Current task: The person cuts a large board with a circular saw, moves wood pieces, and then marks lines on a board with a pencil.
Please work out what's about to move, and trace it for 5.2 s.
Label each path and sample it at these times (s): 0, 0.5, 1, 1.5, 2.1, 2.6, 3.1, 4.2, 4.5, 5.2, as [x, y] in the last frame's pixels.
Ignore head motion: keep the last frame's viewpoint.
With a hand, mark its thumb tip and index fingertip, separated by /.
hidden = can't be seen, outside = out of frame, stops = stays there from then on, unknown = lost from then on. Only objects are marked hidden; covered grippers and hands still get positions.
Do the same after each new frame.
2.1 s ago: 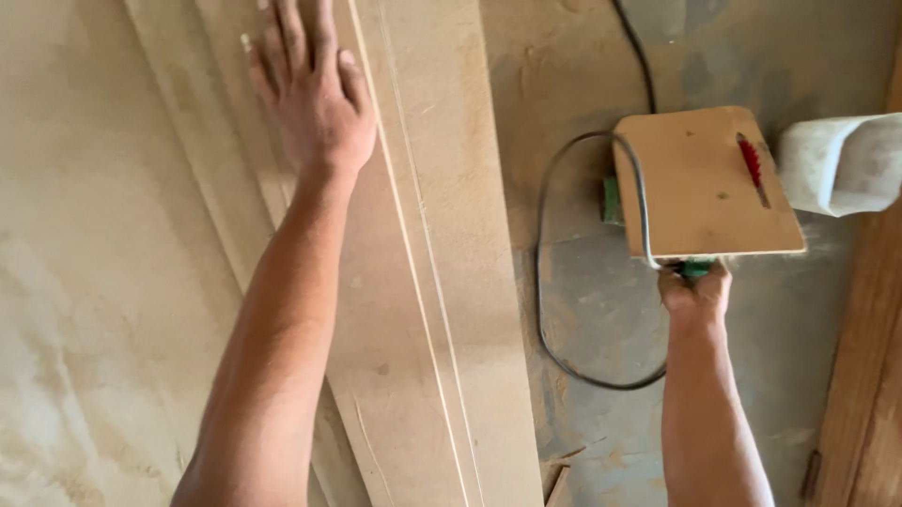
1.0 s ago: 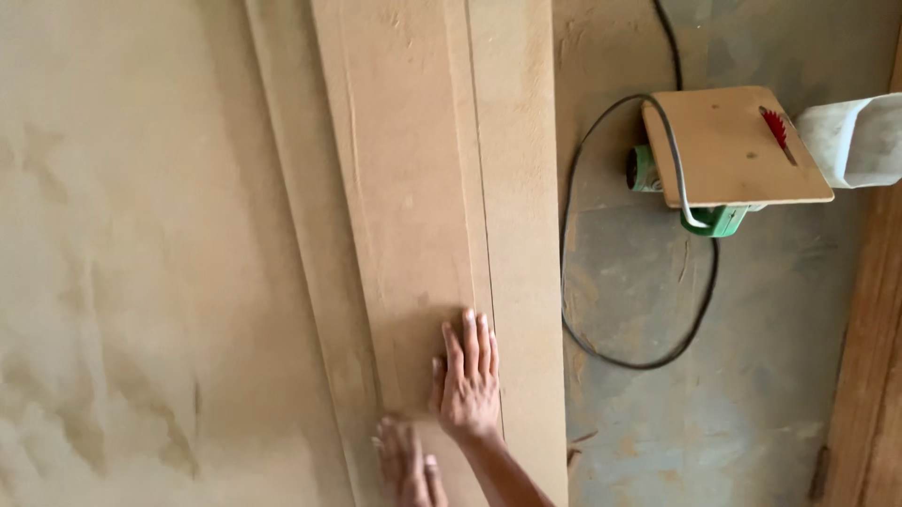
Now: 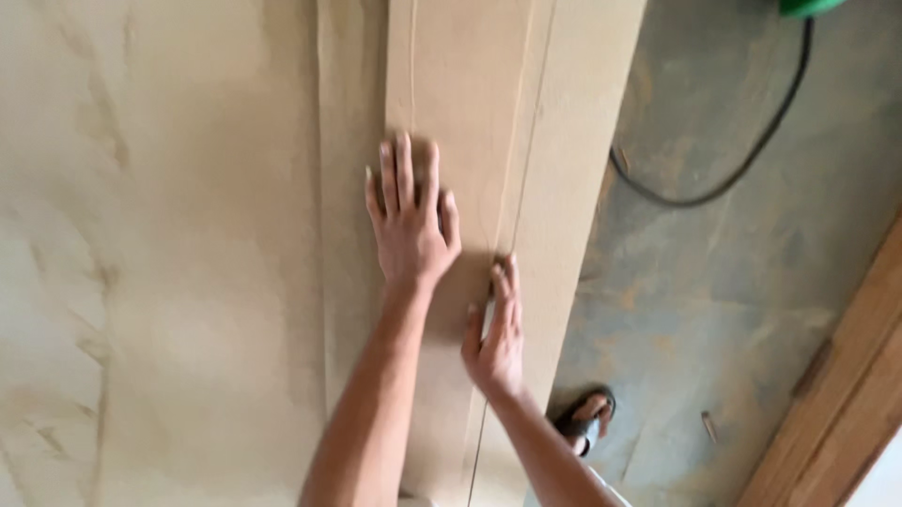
long plain MDF plank: [454, 113] [454, 113] [454, 113] [454, 113] [454, 113] [454, 113] [454, 113] [564, 456] [623, 497] [738, 494]
narrow MDF board with saw slit and pencil curves: [567, 127] [567, 127] [567, 127] [567, 127] [535, 254] [521, 294] [469, 494] stops
left hand: [446, 192]/[431, 142] [456, 371]/[459, 336] [433, 441]/[436, 406] [432, 429]/[433, 403] [440, 412]/[423, 374] [424, 406]/[409, 370] [359, 426]/[314, 406] outside/[499, 465] outside outside
right hand: [478, 299]/[497, 262] [447, 447]/[466, 417] [463, 481]/[499, 468] [480, 433]/[515, 428] [487, 421]/[520, 396] [472, 425]/[507, 393] [452, 450]/[496, 446] outside outside outside

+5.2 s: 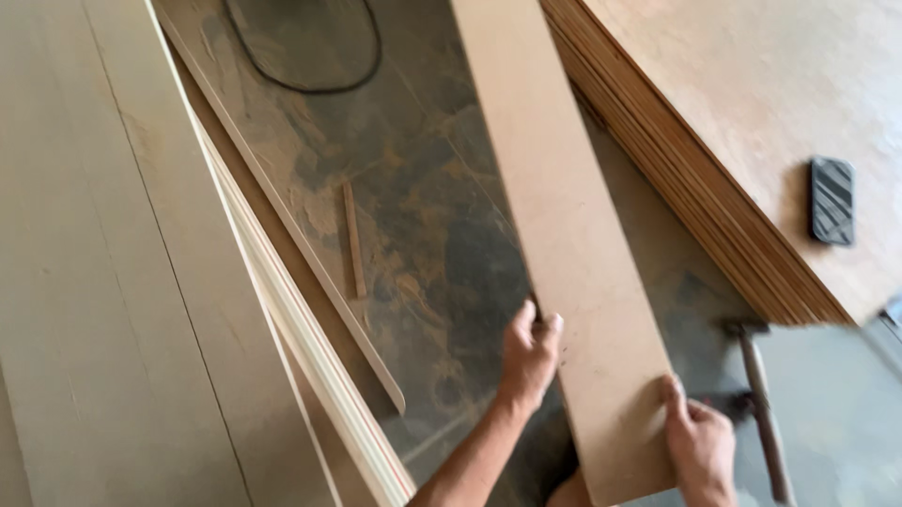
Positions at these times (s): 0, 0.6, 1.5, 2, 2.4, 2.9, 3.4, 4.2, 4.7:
long plain MDF plank: [550, 169] [621, 142] hidden hidden hidden hidden hidden hidden hidden
narrow MDF board with saw slit and pencil curves: [155, 225] [155, 225] [155, 225] [184, 347] [103, 393] [87, 387] [231, 445] outside outside
wide long MDF board: [49, 261] [49, 261] [49, 261] [28, 463] outside outside outside stops
left hand: [562, 313]/[561, 305] [625, 237]/[603, 216] [417, 400]/[396, 372] outside outside outside outside outside/[358, 494] outside/[335, 501]
right hand: [671, 379]/[676, 408] [714, 192]/[702, 187] [463, 343]/[456, 335] [337, 332]/[350, 282] [318, 357]/[318, 307] [297, 353]/[293, 296] [362, 403]/[349, 364] [421, 455]/[394, 435] [421, 450]/[395, 436]

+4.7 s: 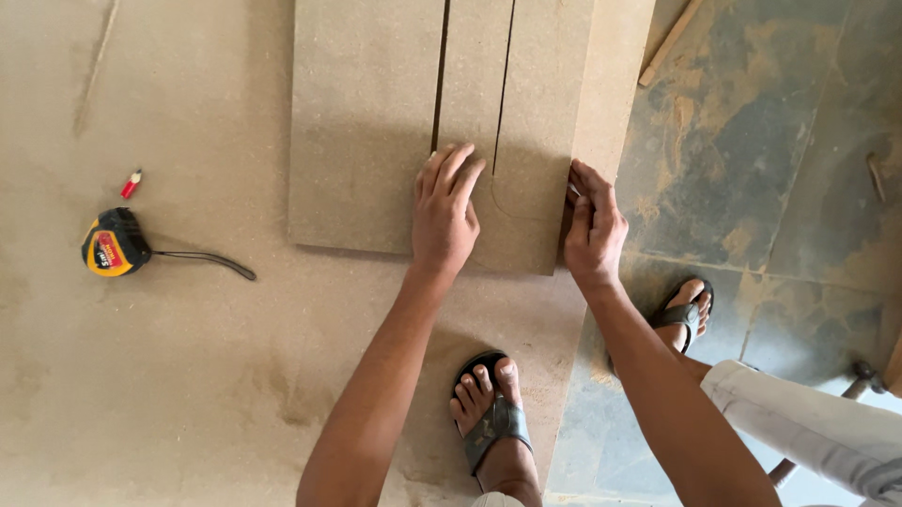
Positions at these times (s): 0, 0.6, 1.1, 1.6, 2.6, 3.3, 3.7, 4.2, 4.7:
narrow MDF board with saw slit and pencil curves: [510, 99] [515, 106] [511, 115] [508, 132] [507, 134] [502, 140] [502, 143] [503, 134] [488, 89]
left hand: [459, 190]/[478, 162] [459, 191]/[480, 162] [460, 194]/[479, 166] [460, 196]/[479, 167] [454, 197]/[477, 168] [452, 196]/[473, 169] [450, 198]/[472, 168] [401, 185]/[426, 141] [398, 181]/[411, 130]
right hand: [587, 196]/[581, 163] [590, 187]/[577, 160] [590, 190]/[575, 164] [590, 191]/[574, 166] [587, 190]/[570, 166] [585, 191]/[567, 168] [585, 193]/[568, 167] [583, 190]/[568, 168] [500, 208]/[511, 211]

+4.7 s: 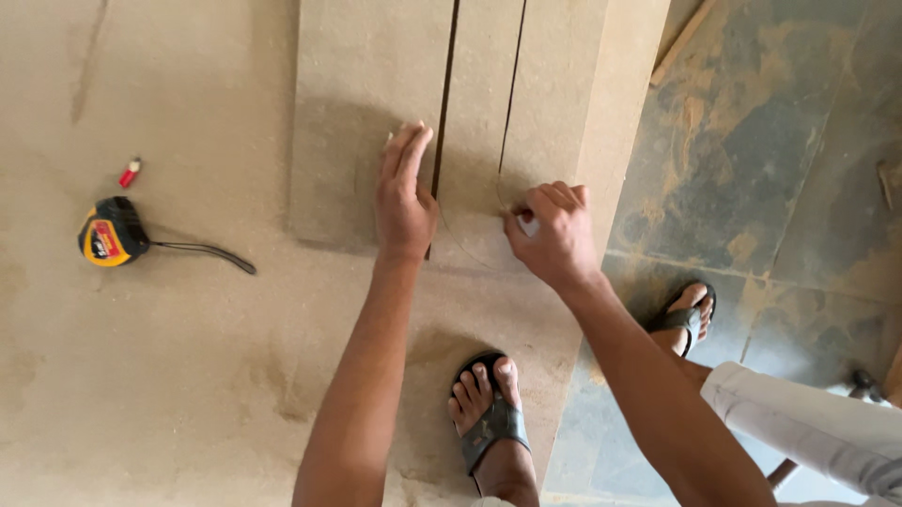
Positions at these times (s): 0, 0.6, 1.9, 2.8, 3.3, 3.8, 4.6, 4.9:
narrow MDF board with saw slit and pencil curves: [516, 99] [516, 99] outside outside outside hidden hidden hidden
left hand: [409, 178]/[425, 127] [412, 160]/[419, 120] [446, 131]/[440, 89] [425, 143]/[434, 96] [417, 183]/[422, 137] [451, 165]/[447, 115] outside outside
right hand: [511, 209]/[522, 212] [574, 185]/[580, 178] [536, 130]/[568, 80] [564, 118]/[590, 75] [567, 124]/[594, 71] [586, 98]/[611, 48] outside outside

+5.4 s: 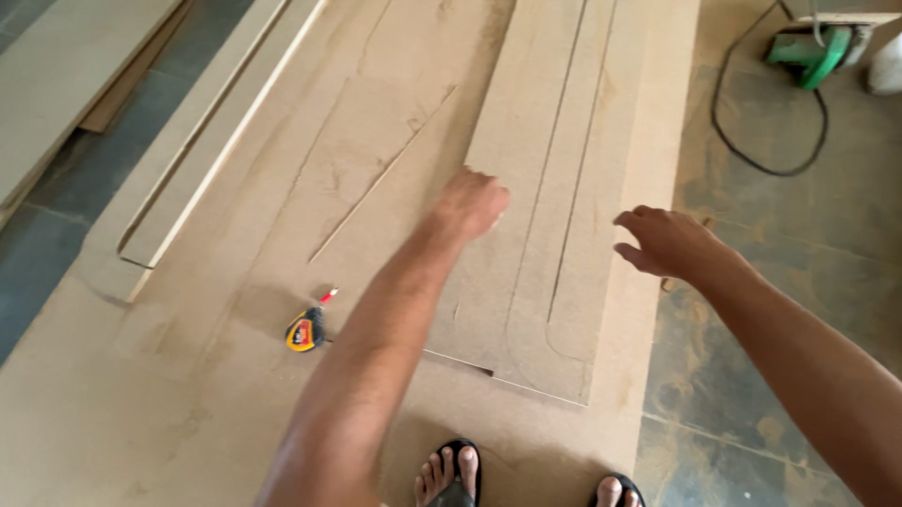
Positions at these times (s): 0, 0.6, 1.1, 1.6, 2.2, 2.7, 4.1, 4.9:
left hand: [487, 203]/[486, 210] [518, 197]/[517, 208] [528, 183]/[524, 191] [553, 190]/[503, 202] [573, 88]/[591, 84] [584, 73]/[581, 41] [583, 94]/[548, 50] [562, 103]/[560, 73]
right hand: [619, 248]/[620, 221] [597, 244]/[606, 230] [596, 235]/[601, 206] [586, 214]/[607, 209] [598, 83]/[569, 62] [618, 82]/[572, 81] [525, 133]/[513, 118] [510, 138]/[508, 115]

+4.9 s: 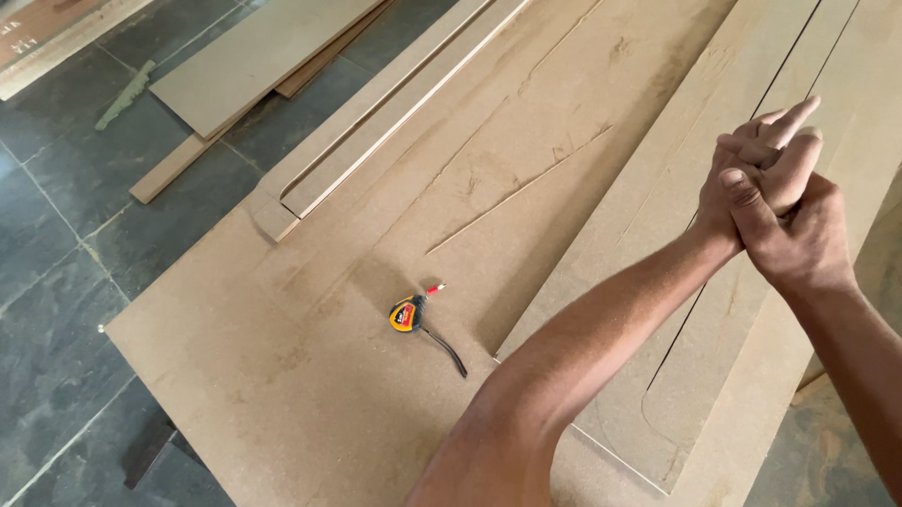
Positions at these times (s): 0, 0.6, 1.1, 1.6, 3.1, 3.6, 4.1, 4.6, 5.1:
left hand: [790, 150]/[794, 115] [780, 179]/[744, 199] [667, 247]/[660, 254] [681, 248]/[670, 256] [704, 249]/[695, 251] outside unknown
right hand: [727, 178]/[728, 151] [733, 207]/[739, 178] [762, 299]/[781, 280] [756, 307]/[771, 287] [743, 287]/[746, 270] outside unknown

